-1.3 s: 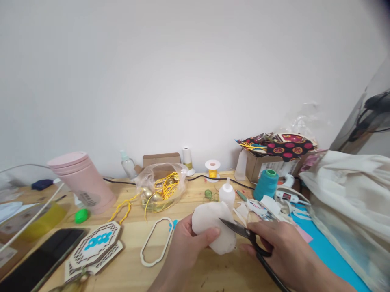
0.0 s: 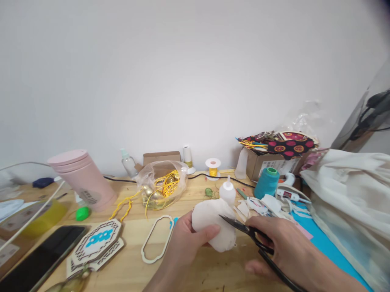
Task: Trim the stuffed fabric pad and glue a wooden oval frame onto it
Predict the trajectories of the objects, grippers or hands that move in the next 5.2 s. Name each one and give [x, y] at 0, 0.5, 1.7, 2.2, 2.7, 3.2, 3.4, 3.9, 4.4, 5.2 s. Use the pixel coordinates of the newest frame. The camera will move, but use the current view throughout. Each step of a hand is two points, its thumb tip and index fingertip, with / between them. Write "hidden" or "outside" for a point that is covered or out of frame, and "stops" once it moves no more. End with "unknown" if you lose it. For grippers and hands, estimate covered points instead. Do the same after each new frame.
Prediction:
white stuffed fabric pad: [214, 225] [219, 230] [220, 232] [217, 233] [223, 238] [223, 239] [222, 239] [219, 240] [222, 244] [222, 246]
black scissors: [250, 232] [249, 233] [250, 234] [248, 235] [249, 235] [250, 236] [250, 236] [248, 237] [250, 237] [254, 243]
left hand: [221, 224]/[216, 212] [228, 231]/[223, 218] [228, 232]/[224, 219] [219, 221]/[218, 219] [226, 226]/[224, 233] [228, 229]/[221, 238] [226, 226]/[225, 229] [222, 222]/[224, 222] [226, 228]/[229, 229] [227, 229]/[225, 231]
right hand: [248, 264]/[255, 243] [244, 248]/[246, 233] [243, 247]/[257, 247] [244, 277]/[254, 249] [241, 257]/[247, 242] [244, 248]/[253, 246] [243, 257]/[257, 252] [246, 282]/[257, 253] [243, 250]/[252, 245] [264, 277]/[249, 257]

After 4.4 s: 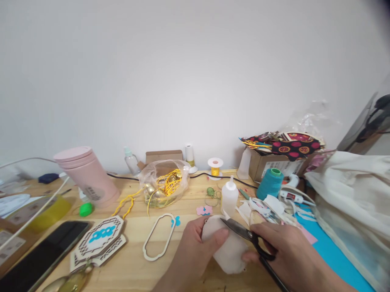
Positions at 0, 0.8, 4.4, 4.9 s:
white stuffed fabric pad: [225, 244] [225, 246] [215, 232] [213, 230]
black scissors: [252, 238] [257, 244] [243, 239] [247, 236]
left hand: [229, 228]/[231, 229] [230, 229]/[228, 231] [215, 220]/[205, 214] [212, 217]/[203, 213]
right hand: [245, 251]/[255, 246] [268, 279]/[252, 258] [235, 264]/[236, 243] unknown

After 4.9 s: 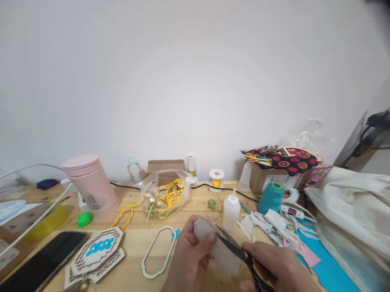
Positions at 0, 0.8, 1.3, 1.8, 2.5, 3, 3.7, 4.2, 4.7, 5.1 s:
white stuffed fabric pad: [218, 246] [212, 240] [210, 239] [211, 238] [212, 240] [211, 239] [211, 240] [211, 240] [210, 239] [208, 237]
black scissors: [250, 253] [257, 248] [249, 254] [247, 253] [248, 254] [249, 254] [250, 256] [250, 255] [250, 256] [253, 247]
left hand: [217, 232]/[207, 227] [210, 227]/[202, 223] [209, 227]/[200, 223] [212, 225]/[203, 221] [222, 238]/[208, 225] [222, 238]/[209, 224] [220, 237]/[207, 224] [220, 237]/[207, 223] [219, 236]/[206, 224] [216, 233]/[205, 221]

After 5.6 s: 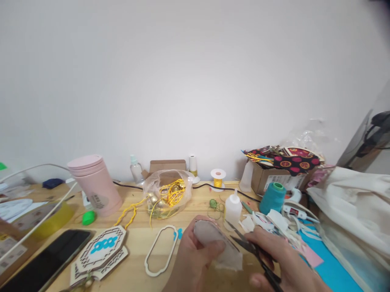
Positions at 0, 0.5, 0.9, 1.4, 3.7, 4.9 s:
white stuffed fabric pad: [218, 244] [225, 249] [225, 248] [223, 247] [220, 244] [224, 246]
black scissors: [255, 251] [250, 255] [249, 256] [249, 255] [255, 253] [250, 255]
left hand: [226, 242]/[213, 227] [233, 246]/[220, 235] [233, 243]/[219, 228] stops
right hand: [250, 273]/[244, 241] [245, 279]/[241, 258] [243, 276]/[245, 266] [249, 276]/[242, 252] [267, 279]/[249, 242] [246, 274]/[245, 259]

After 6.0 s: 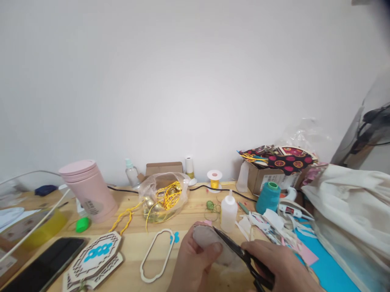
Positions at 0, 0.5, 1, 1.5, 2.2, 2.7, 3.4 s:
white stuffed fabric pad: [216, 247] [213, 245] [223, 256] [222, 257] [220, 256] [220, 257] [217, 256]
black scissors: [246, 257] [249, 251] [245, 257] [246, 259] [252, 259] [253, 256] hidden
left hand: [222, 243]/[211, 231] [220, 242]/[211, 228] [230, 255]/[225, 244] [233, 257]/[224, 244] [234, 263]/[228, 251] [231, 264]/[228, 251] [224, 250]/[217, 234]
right hand: [254, 283]/[250, 273] [256, 287]/[245, 254] [237, 281]/[239, 264] [236, 282]/[239, 263] [245, 280]/[245, 255] [253, 265]/[248, 250] unknown

